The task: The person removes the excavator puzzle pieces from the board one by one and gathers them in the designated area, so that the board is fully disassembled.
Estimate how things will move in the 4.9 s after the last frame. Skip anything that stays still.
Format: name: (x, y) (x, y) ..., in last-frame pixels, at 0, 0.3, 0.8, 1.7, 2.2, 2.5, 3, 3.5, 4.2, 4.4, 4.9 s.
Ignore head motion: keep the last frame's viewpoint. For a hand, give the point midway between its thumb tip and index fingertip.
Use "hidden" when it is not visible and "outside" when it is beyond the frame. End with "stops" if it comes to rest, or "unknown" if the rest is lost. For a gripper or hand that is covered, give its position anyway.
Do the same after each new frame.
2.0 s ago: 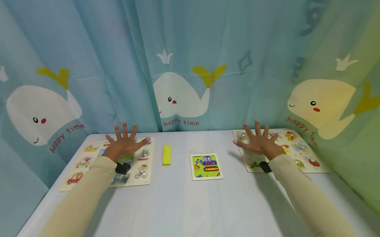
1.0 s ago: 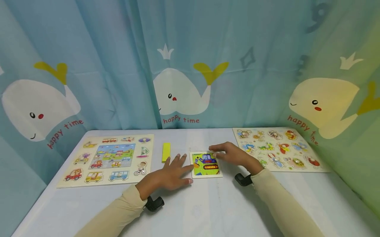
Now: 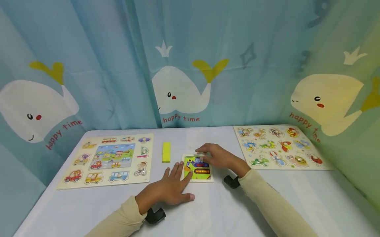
green corner jigsaw piece with excavator arm: (189, 160) (189, 160) (189, 160) (189, 160) (189, 160) (189, 160) (184, 160) (187, 158) (196, 153) (201, 152) (211, 150)
right hand: (206, 155) (200, 158) (197, 159) (196, 159) (195, 160) (194, 159) (194, 159) (193, 158) (204, 149) (208, 148) (218, 147)

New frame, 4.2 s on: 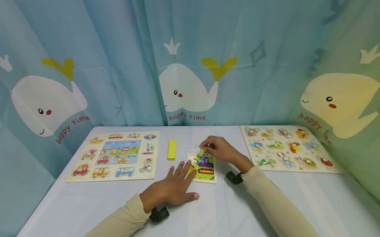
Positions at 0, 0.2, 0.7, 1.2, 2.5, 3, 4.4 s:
green corner jigsaw piece with excavator arm: (202, 151) (207, 151) (216, 149) (215, 158) stops
right hand: (210, 148) (214, 147) (224, 146) (223, 154) (214, 150) (203, 155) (199, 159)

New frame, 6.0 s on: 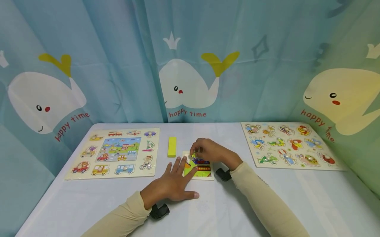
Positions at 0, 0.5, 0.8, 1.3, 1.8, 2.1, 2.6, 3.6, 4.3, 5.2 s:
green and blue jigsaw piece with cab window: (195, 155) (196, 155) (198, 155) (207, 152) (220, 152) (225, 153) (227, 155) stops
right hand: (201, 155) (204, 152) (205, 153) (214, 148) (226, 149) (230, 149) (233, 151) (233, 152) (230, 143) (211, 155)

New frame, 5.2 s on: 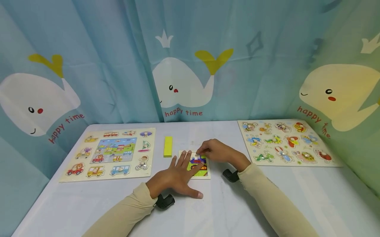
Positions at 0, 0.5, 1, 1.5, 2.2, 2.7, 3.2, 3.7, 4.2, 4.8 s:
green corner jigsaw piece with blue cab rear: (202, 157) (202, 157) (200, 158) (199, 155) (200, 155) (214, 154) (227, 152) (235, 154) stops
right hand: (207, 154) (207, 156) (206, 159) (204, 154) (206, 153) (221, 150) (235, 148) (243, 150) stops

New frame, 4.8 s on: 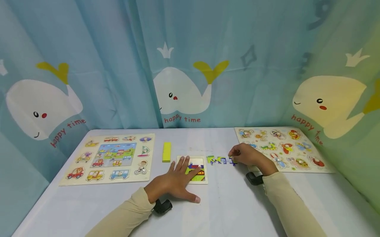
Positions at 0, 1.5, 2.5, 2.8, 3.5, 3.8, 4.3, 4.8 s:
green jigsaw piece with orange bucket: hidden (183, 169) (183, 169) (183, 169) (183, 167) (182, 164) (193, 160) (208, 162)
right hand: (239, 158) (204, 153) (193, 160) (192, 162) (191, 167) (191, 160) (201, 156) (215, 158)

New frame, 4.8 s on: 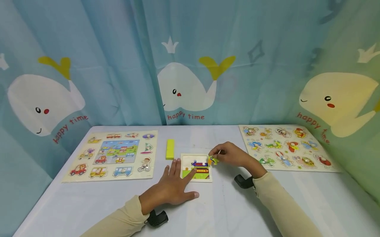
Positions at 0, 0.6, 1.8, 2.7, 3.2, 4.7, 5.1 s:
green jigsaw piece with orange bucket: (213, 161) (217, 168) stops
blue and red center jigsaw piece: (197, 165) (197, 165) (197, 165) (197, 165) (197, 165) (195, 161) (197, 157)
right hand: (220, 156) (224, 163) (220, 158) (217, 157) (209, 157) (201, 159) (203, 154)

